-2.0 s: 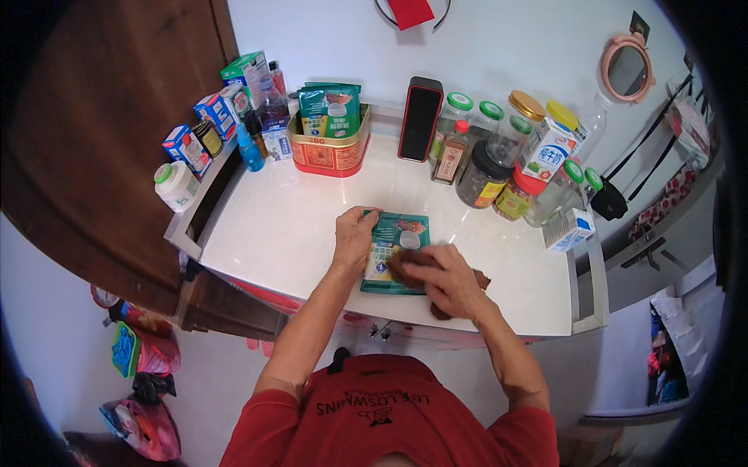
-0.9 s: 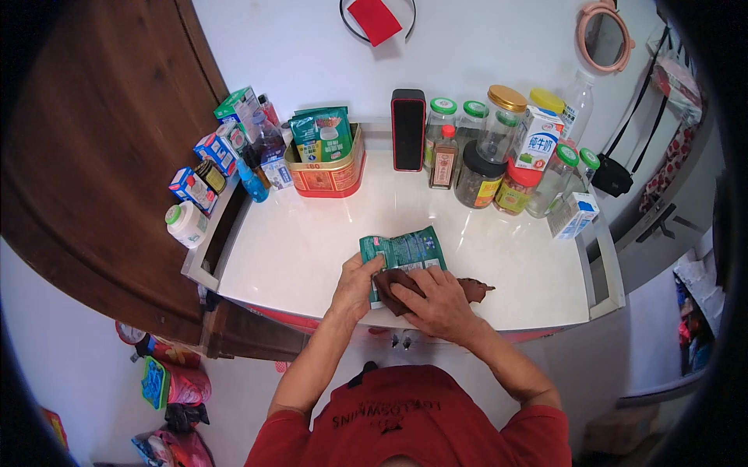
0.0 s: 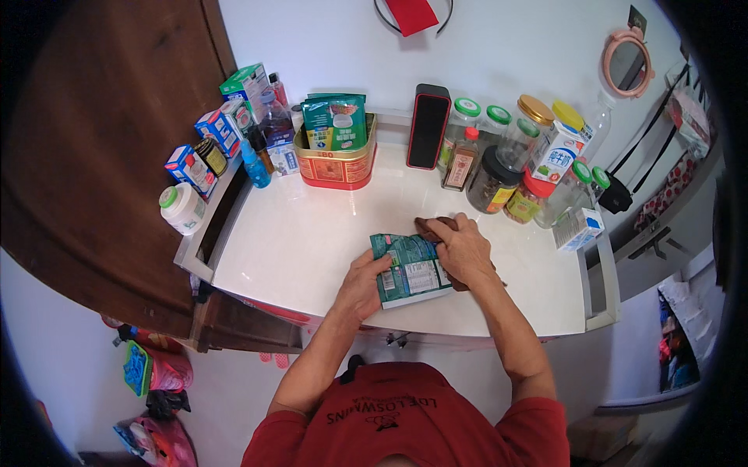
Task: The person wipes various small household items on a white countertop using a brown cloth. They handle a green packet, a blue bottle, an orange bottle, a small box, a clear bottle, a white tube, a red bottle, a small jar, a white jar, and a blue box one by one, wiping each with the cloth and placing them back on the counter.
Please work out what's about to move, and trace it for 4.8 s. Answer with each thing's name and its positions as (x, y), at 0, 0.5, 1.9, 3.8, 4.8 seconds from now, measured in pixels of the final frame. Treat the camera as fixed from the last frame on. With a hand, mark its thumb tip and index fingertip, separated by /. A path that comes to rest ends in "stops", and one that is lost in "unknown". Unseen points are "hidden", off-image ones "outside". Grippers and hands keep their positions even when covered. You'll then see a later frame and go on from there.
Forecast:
green food packet: (410, 269) (399, 268) (404, 266) (405, 261) (410, 253)
brown cloth: (446, 239) (398, 247) (436, 260) (456, 302) (404, 285)
left hand: (390, 256)/(400, 244) (368, 237)/(395, 234) (380, 244)/(394, 238) (378, 244)/(394, 235) (373, 250)/(387, 243)
right hand: (442, 247)/(430, 227) (395, 264)/(381, 240) (433, 255)/(423, 228) (452, 290)/(425, 280) (400, 312)/(388, 276)

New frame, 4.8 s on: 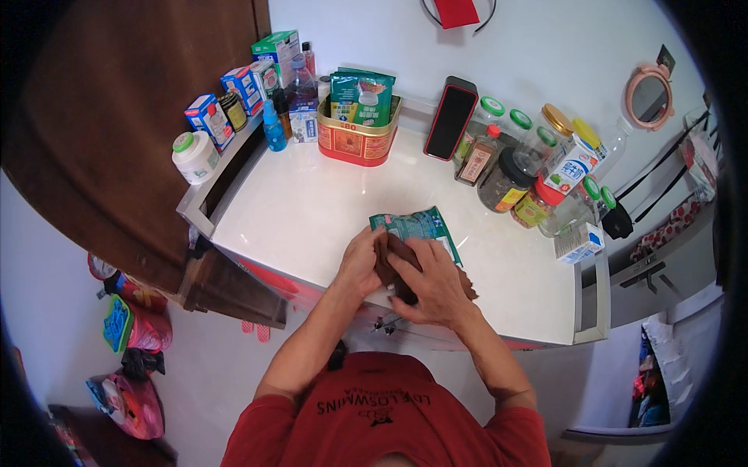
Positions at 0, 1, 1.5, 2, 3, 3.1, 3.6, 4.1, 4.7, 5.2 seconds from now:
green food packet: (415, 237) (421, 228) (390, 203) (363, 212) (365, 216) (366, 216) (338, 126) (366, 80) (366, 108) (364, 104)
brown cloth: (407, 266) (491, 228) (394, 261) (374, 217) (401, 265) (416, 263) (450, 236) (449, 237) (453, 236) (457, 232)
left hand: (378, 228)/(393, 224) (387, 210)/(396, 208) (351, 202)/(369, 205) (343, 214)/(340, 230) (336, 208)/(341, 221) (338, 212)/(344, 220) (295, 108)/(300, 99) (350, 63)/(354, 57) (350, 99)/(359, 82) (327, 97)/(326, 73)
right hand: (399, 294)/(393, 254) (481, 227)/(489, 201) (389, 278)/(380, 252) (373, 226)/(373, 213) (407, 282)/(387, 261) (421, 280)/(407, 256) (446, 249)/(446, 226) (446, 251)/(448, 227) (447, 250)/(450, 226) (454, 245)/(457, 222)

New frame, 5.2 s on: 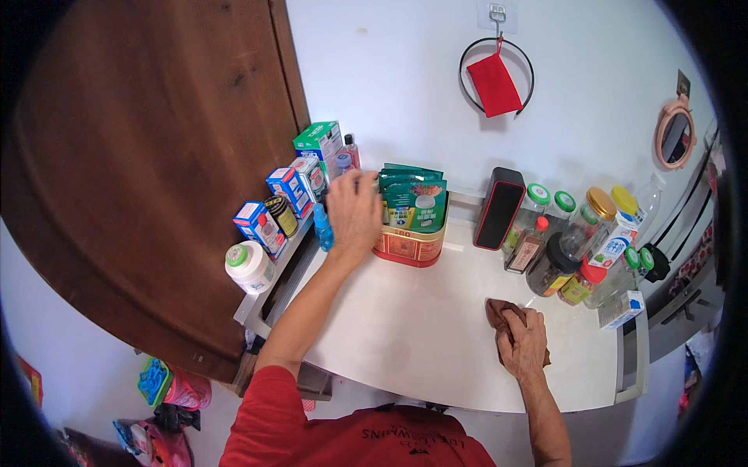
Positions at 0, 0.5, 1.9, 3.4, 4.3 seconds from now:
brown cloth: (507, 322) (505, 323) (423, 350) (458, 335) (446, 322)
small blue spray bottle: (323, 229) hidden (411, 321) (434, 335) (397, 320)
left hand: (376, 198)/(373, 174) (327, 225)/(319, 213) (400, 318)/(401, 286) (451, 355)/(431, 329) (377, 311)/(397, 287)
right hand: (504, 334)/(507, 313) (503, 334)/(505, 313) (427, 361)/(427, 341) (466, 308)/(449, 292) (451, 322)/(450, 298)

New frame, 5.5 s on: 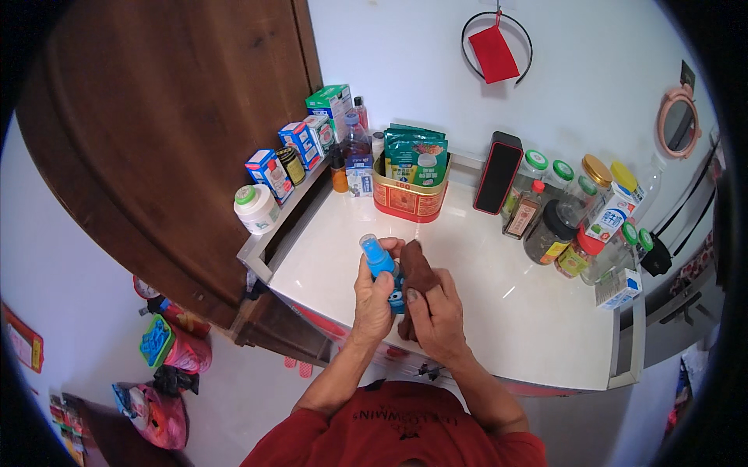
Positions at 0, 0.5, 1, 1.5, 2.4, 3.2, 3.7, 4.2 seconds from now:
brown cloth: (416, 280) (422, 330) (426, 329) (430, 267) (429, 293) (428, 290) (430, 311) (438, 296)
small blue spray bottle: (385, 274) (408, 287) (406, 273) (409, 282) (409, 291) (404, 293) (402, 272) (406, 279)
left hand: (387, 273)/(392, 241) (420, 291)/(416, 262) (406, 270)/(401, 249) (415, 290)/(409, 262) (423, 301)/(420, 270) (416, 300)/(408, 270) (400, 274)/(392, 237) (399, 274)/(395, 238)
right hand: (409, 297)/(411, 277) (407, 326)/(406, 298) (413, 323)/(413, 304) (427, 294)/(434, 263) (422, 302)/(429, 271) (439, 273)/(430, 260) (432, 295)/(428, 268) (439, 280)/(435, 257)

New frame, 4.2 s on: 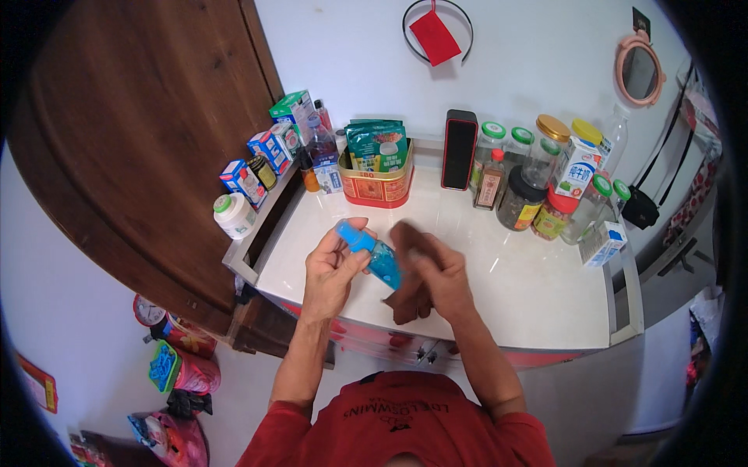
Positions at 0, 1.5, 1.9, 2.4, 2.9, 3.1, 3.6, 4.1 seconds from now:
brown cloth: (413, 272) (419, 281) (419, 282) (416, 282) (414, 282) (415, 278) (426, 269) (405, 247)
small blue spray bottle: (373, 256) (398, 153) (390, 147) (393, 157) stops
orange bottle with black pump: (309, 174) (309, 174) (309, 174) (306, 181) (304, 189) (337, 213) (393, 240) (406, 281)
left hand: (367, 253)/(361, 221) (403, 164)/(402, 144) (397, 151)/(386, 128) (314, 175)/(306, 146) (303, 182)/(291, 166) (317, 195)/(306, 178) (398, 241)/(352, 205) (400, 259)/(392, 231)
right hand: (411, 256)/(404, 235) (419, 277)/(423, 252) (421, 279)/(424, 254) (420, 281)/(423, 254) (418, 282)/(420, 255) (414, 274)/(422, 245) (423, 250)/(422, 234) (413, 257)/(417, 226)

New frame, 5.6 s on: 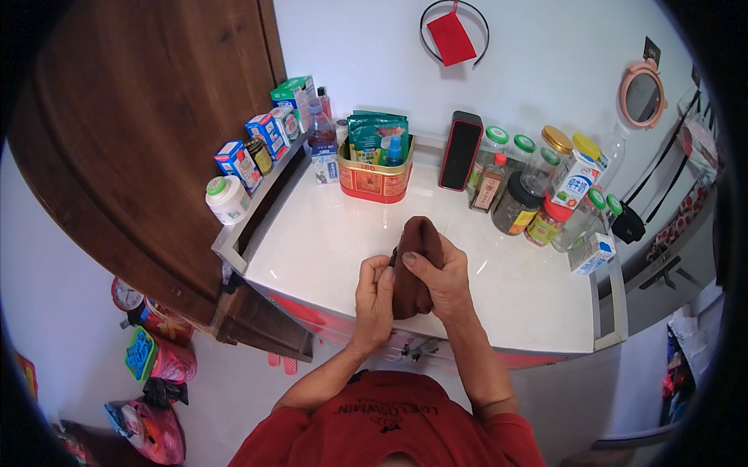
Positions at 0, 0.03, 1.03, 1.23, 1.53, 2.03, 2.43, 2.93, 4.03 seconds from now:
brown cloth: (416, 266) (417, 269) (395, 260) (405, 265) (439, 277) (423, 282) (393, 271) (390, 245) (396, 289)
orange bottle with black pump: (394, 263) (394, 262) (379, 278) (387, 282) (391, 290) (387, 283) (378, 274) (370, 256) (352, 246)
left hand: (388, 268)/(392, 266) (386, 268)/(391, 266) (357, 259)/(382, 255) (365, 269)/(385, 258) (378, 279)/(395, 271) (366, 267)/(387, 263) (363, 260)/(385, 258) (337, 237)/(372, 231) (324, 236)/(354, 221)
right hand: (409, 256)/(408, 239) (409, 259)/(406, 241) (397, 275)/(397, 245) (409, 279)/(408, 253) (443, 269)/(439, 249) (426, 265)/(428, 251) (390, 290)/(388, 271) (392, 261)/(395, 238) (403, 285)/(399, 268)

